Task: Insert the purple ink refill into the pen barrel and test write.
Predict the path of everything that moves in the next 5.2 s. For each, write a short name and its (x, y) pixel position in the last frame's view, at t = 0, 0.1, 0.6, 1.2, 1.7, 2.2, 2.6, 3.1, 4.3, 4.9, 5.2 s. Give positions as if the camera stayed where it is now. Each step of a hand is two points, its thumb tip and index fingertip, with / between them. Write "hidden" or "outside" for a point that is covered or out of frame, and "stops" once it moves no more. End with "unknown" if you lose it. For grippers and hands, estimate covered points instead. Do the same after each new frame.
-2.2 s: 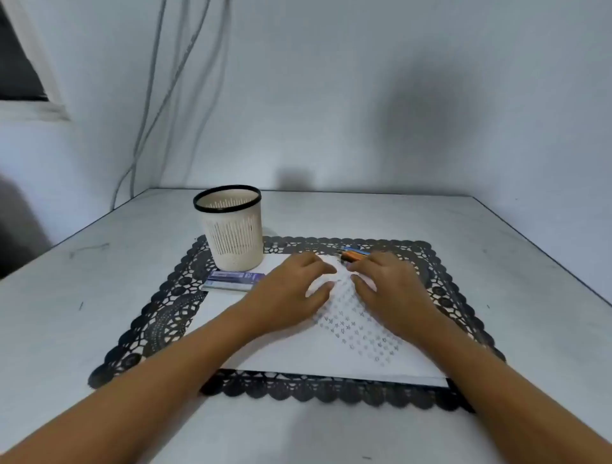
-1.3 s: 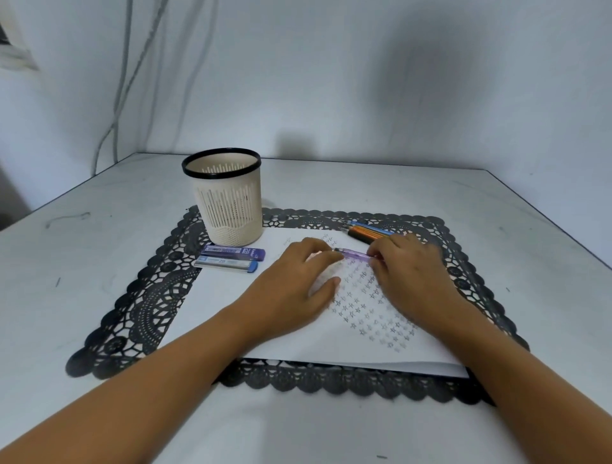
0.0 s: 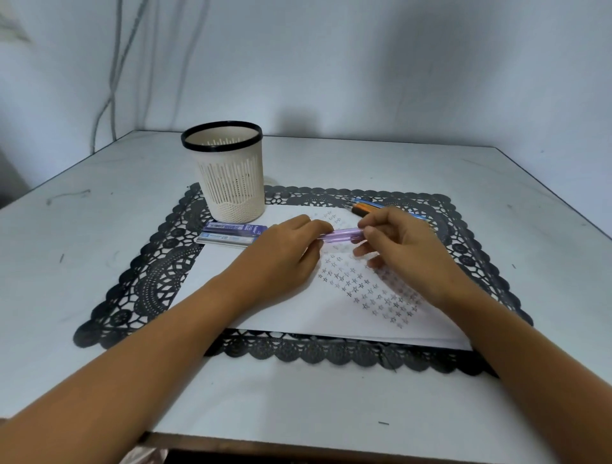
purple mechanical pencil: (333, 236) (331, 236) (329, 237) (330, 242) (326, 244) (336, 257) (337, 259) (337, 258) (329, 260) stops
small pencil end cap: hidden hidden (363, 232) (364, 239) (375, 229) (366, 246) (367, 249) (368, 251) (368, 251) hidden hidden
clear lead case with blue cap: (227, 239) (227, 239) (227, 239) (227, 239) (227, 239) (227, 239) (227, 239) (227, 239) (231, 247) (282, 223) (318, 230)
left hand: (319, 240)/(330, 228) (318, 240)/(328, 227) (319, 240)/(329, 228) (319, 244)/(331, 232) (320, 243)/(325, 234) (326, 255)/(332, 247) (329, 256)/(332, 247) (332, 258)/(332, 249) (234, 247)/(242, 236) (297, 226)/(297, 211) (331, 236)/(326, 224)
right hand: (364, 227)/(355, 226) (360, 229)/(356, 228) (366, 234)/(361, 232) (367, 241)/(365, 242) (380, 232)/(378, 234) (370, 239)/(369, 241) (370, 240)/(369, 241) (377, 239)/(369, 239) (378, 227)/(372, 228) (352, 214)/(337, 216) (350, 230)/(337, 224)

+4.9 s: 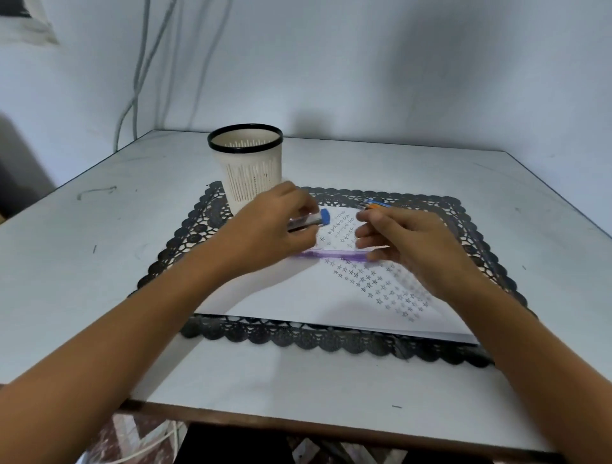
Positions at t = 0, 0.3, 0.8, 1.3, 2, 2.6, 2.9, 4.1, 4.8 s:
clear lead case with blue cap: (306, 221) (339, 229) (342, 231) (352, 231) (353, 233) (348, 233) (349, 233) (347, 234) (338, 226)
thin pencil lead: hidden hidden hidden hidden hidden (353, 240) (358, 242) (366, 242) (383, 223)
left hand: (318, 225)/(318, 210) (350, 235)/(345, 224) (358, 236)/(351, 227) (349, 234)/(352, 222) (348, 232)/(352, 224) (345, 238)/(347, 226) (345, 239)/(346, 227) (348, 242)/(348, 228) (342, 233)/(338, 221)
right hand: (370, 214)/(356, 216) (368, 230)/(356, 224) (366, 226)/(359, 230) (361, 242)/(352, 246) (358, 244)/(354, 250) (366, 242)/(363, 248) (373, 240)/(369, 251) (380, 237)/(376, 247) (418, 222)/(410, 236)

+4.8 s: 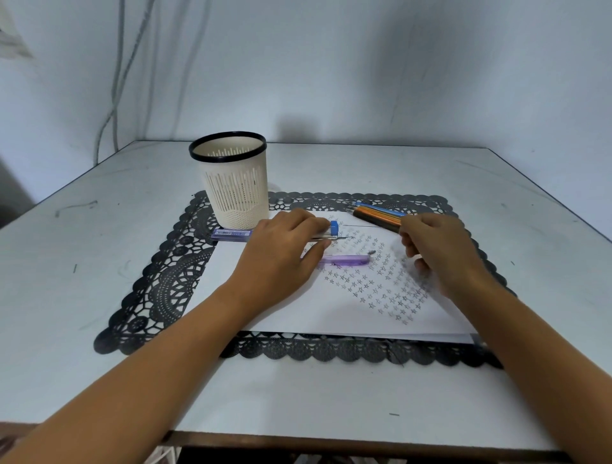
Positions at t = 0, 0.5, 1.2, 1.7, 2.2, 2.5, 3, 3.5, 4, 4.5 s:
clear lead case with blue cap: (323, 232) (325, 235) (326, 239) (335, 235) (350, 247) (354, 252) (351, 233) (311, 232) (237, 255) (231, 254)
thin pencil lead: (369, 226) (352, 250) hidden hidden hidden hidden hidden hidden hidden hidden
left hand: (328, 239)/(324, 226) (329, 242)/(327, 227) (342, 240)/(335, 225) (346, 240)/(352, 225) (351, 251)/(367, 248) (355, 256)/(369, 255) (350, 243)/(347, 229) (312, 230)/(317, 218) (235, 254)/(245, 245) (316, 255)/(322, 240)
right hand: (403, 223)/(396, 237) (379, 245)/(378, 251) (351, 240)/(343, 242) (357, 226)/(343, 217) (365, 218)/(336, 216) (373, 221)/(336, 214) (377, 221)/(353, 206) (375, 219)/(364, 214) (371, 236)/(365, 235) (371, 236)/(366, 236)

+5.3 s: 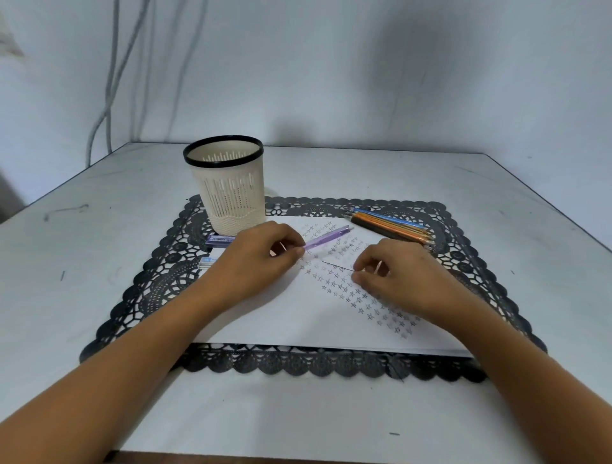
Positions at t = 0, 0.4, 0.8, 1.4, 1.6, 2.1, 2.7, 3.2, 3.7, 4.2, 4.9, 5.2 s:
purple mechanical pencil: (314, 243) (316, 244) (319, 241) (327, 250) (328, 250) (328, 250) (328, 249) (328, 248) (328, 248) (327, 248) (328, 251) (330, 253)
small pencil end cap: (370, 261) (370, 261) (370, 261) (370, 261) (370, 261) (370, 261) (370, 261) (370, 261) (370, 261) (370, 261) (370, 226) (370, 230)
thin pencil lead: (340, 267) (338, 270) (360, 239) (400, 197) (405, 197) (400, 199) (402, 200) hidden hidden hidden hidden hidden
left hand: (301, 247)/(305, 244) (306, 248)/(310, 246) (310, 247)/(315, 248) (315, 255)/(320, 257) (317, 256)/(322, 256) (317, 255)/(323, 255) (317, 256)/(323, 255) (318, 254)/(323, 254) (316, 256)/(323, 256) (315, 252)/(322, 252) (319, 256)/(326, 255) (320, 258)/(327, 257)
right hand: (349, 267)/(350, 266) (355, 259)/(354, 268) (366, 244)/(356, 229) (382, 213)/(379, 210) (388, 208)/(385, 206) (375, 217)/(375, 214) (378, 217)/(374, 214) (369, 228)/(360, 219) (357, 230)/(350, 220) (384, 231)/(372, 217) (373, 225)/(366, 217) (370, 230)/(365, 222)

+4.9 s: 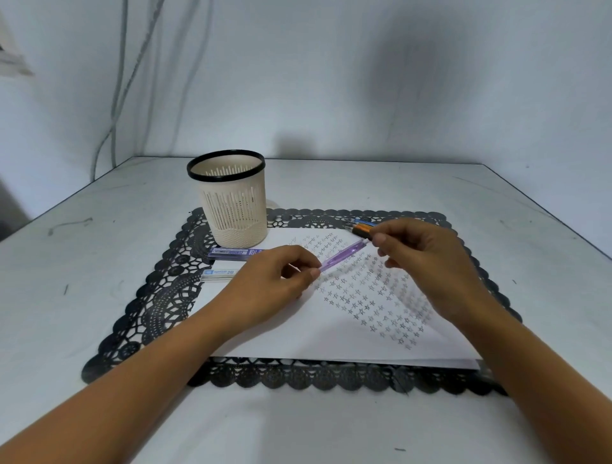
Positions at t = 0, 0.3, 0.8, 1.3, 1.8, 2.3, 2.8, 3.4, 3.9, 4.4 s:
small pencil end cap: (371, 237) (371, 241) (372, 244) (372, 246) (370, 247) (372, 249) (371, 239) stops
right hand: (373, 236)/(367, 229) (370, 241)/(365, 234) (371, 247)/(366, 239) (372, 244)/(365, 243) (368, 243)/(366, 240) (371, 250)/(365, 238) (373, 241)/(366, 230) (374, 239)/(370, 241) (375, 237)/(371, 241) (371, 238)/(365, 240)

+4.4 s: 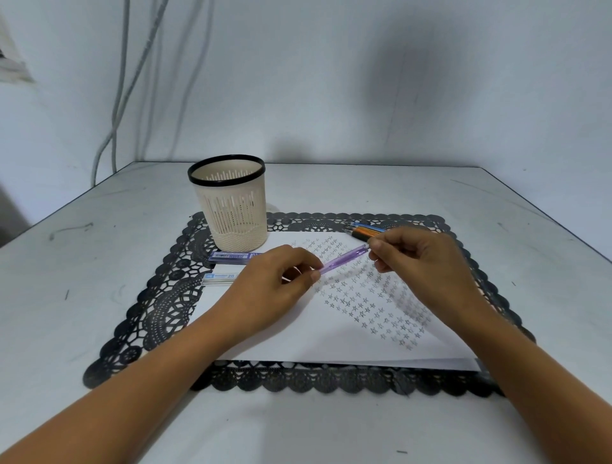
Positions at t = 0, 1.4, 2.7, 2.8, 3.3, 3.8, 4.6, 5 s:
purple mechanical pencil: (331, 266) (406, 270) (383, 268) (381, 264) (387, 234) (453, 253) (497, 259) (488, 259)
small pencil end cap: (370, 245) hidden (413, 213) (410, 211) (426, 190) (497, 202) (555, 222) (538, 217)
left hand: (319, 269)/(325, 266) (353, 334)/(354, 283) (362, 312)/(358, 311) (357, 309)/(355, 308) (344, 291)/(346, 281) (352, 334)/(356, 288) stops
right hand: (371, 241)/(365, 243) (440, 211)/(434, 250) (420, 204)/(397, 251) (405, 208)/(381, 242) (357, 260)/(351, 256) (416, 295)/(408, 285) (449, 282)/(448, 281) (442, 288)/(441, 288)

